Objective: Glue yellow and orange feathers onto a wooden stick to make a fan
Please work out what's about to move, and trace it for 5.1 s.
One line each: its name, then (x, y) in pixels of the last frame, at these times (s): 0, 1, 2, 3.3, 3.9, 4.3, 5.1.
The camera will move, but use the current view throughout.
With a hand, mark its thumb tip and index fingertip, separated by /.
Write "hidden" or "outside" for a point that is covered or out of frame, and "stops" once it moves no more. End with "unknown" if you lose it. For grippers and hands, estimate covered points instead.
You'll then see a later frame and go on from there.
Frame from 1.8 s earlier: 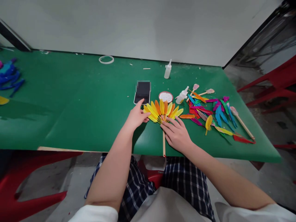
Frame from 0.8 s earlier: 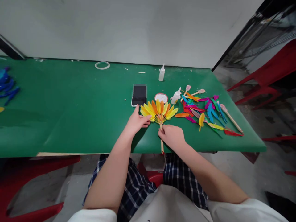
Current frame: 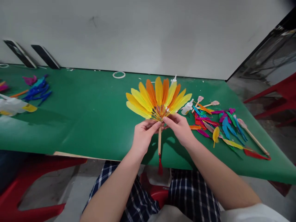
right hand: (164, 119)/(162, 118) (165, 118)/(164, 121) (164, 118)/(163, 122) (164, 117)/(164, 124) (165, 117)/(166, 125) (165, 117)/(167, 126) (163, 116)/(163, 122)

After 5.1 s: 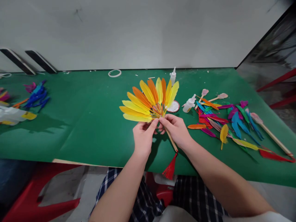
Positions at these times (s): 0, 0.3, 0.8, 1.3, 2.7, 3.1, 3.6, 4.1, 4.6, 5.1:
right hand: (160, 118)/(161, 124) (160, 118)/(162, 125) (159, 119)/(163, 126) (158, 120)/(162, 127) (157, 122)/(161, 128) (158, 121)/(160, 126) (159, 118)/(162, 125) (158, 121)/(163, 126) (155, 124)/(157, 127) (157, 124)/(159, 128)

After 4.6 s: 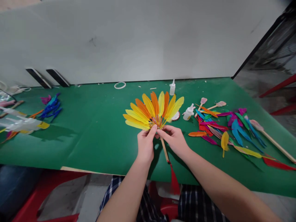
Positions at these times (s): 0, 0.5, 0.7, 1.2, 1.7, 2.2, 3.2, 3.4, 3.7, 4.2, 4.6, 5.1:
yellow and orange feather fan with wooden handle and red tassel: (156, 116) (155, 117) (155, 117) (159, 114) (160, 115) (165, 111) (159, 116) (159, 117) (159, 118) (160, 118) stops
left hand: (157, 126)/(158, 126) (159, 126)/(161, 127) (159, 127)/(160, 127) (155, 126)/(155, 128) (156, 126)/(156, 127) (155, 126)/(156, 125) (157, 125)/(163, 130) (161, 127)/(164, 130) (163, 128)/(165, 132) (162, 127)/(165, 131) (163, 128)/(166, 133) (164, 128)/(167, 133)
right hand: (157, 132)/(159, 135) (158, 132)/(160, 136) (157, 132)/(160, 136) (160, 128)/(160, 132) (159, 128)/(161, 133) (163, 124)/(164, 131) (165, 122)/(165, 123) (165, 123)/(166, 123) (165, 124)/(165, 123) (164, 123)/(165, 121) (162, 126)/(162, 127) (163, 125)/(162, 125)

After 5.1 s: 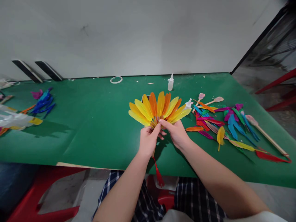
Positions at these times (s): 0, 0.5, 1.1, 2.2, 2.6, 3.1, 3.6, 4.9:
yellow and orange feather fan with wooden handle and red tassel: (158, 115) (160, 115) (158, 116) (161, 124) (161, 124) (160, 123) (160, 123) (166, 119)
left hand: (162, 123)/(165, 128) (163, 124)/(165, 133) (161, 124)/(164, 134) (165, 131)/(167, 130) (166, 130)/(168, 128) (163, 129)/(165, 129) (163, 129)/(165, 129) (169, 126)/(167, 137)
right hand: (160, 120)/(159, 120) (165, 117)/(165, 110) (165, 116)/(163, 112) (169, 127)/(168, 126) (167, 126)/(165, 126) (165, 125)/(163, 124) (164, 126)/(162, 125) (167, 109)/(167, 112)

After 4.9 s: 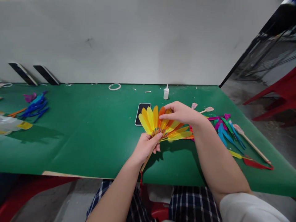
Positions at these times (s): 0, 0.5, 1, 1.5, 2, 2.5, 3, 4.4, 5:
left hand: (163, 133)/(161, 144) (163, 134)/(161, 146) (163, 134)/(160, 147) (165, 137)/(161, 149) (164, 137)/(161, 149) (165, 138)/(161, 150) (165, 138)/(162, 149) (165, 138)/(163, 145) (164, 136)/(162, 146)
right hand: (161, 117)/(162, 120) (160, 118)/(160, 118) (159, 120)/(164, 122) (157, 123)/(164, 123) (159, 122)/(167, 122) (158, 123)/(166, 123) (158, 122)/(165, 123) (163, 120)/(165, 121) (164, 121)/(165, 123)

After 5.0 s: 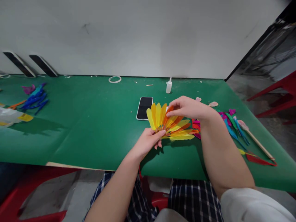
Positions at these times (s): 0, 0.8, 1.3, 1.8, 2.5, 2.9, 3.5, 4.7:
yellow and orange feather fan with wooden handle and red tassel: (164, 125) (162, 122) (161, 121) (157, 118) (158, 119) (159, 120) (158, 119) (156, 118)
left hand: (166, 131)/(164, 141) (164, 128)/(163, 137) (165, 129)/(163, 137) (159, 125)/(159, 134) (161, 125)/(159, 136) (162, 126)/(160, 136) (161, 125)/(160, 135) (158, 124)/(158, 134)
right hand: (167, 115)/(168, 117) (168, 113)/(170, 114) (167, 111)/(168, 112) (165, 110)/(165, 112) (163, 112)/(163, 113) (162, 112)/(166, 115) (159, 111)/(165, 114) (163, 113)/(163, 113)

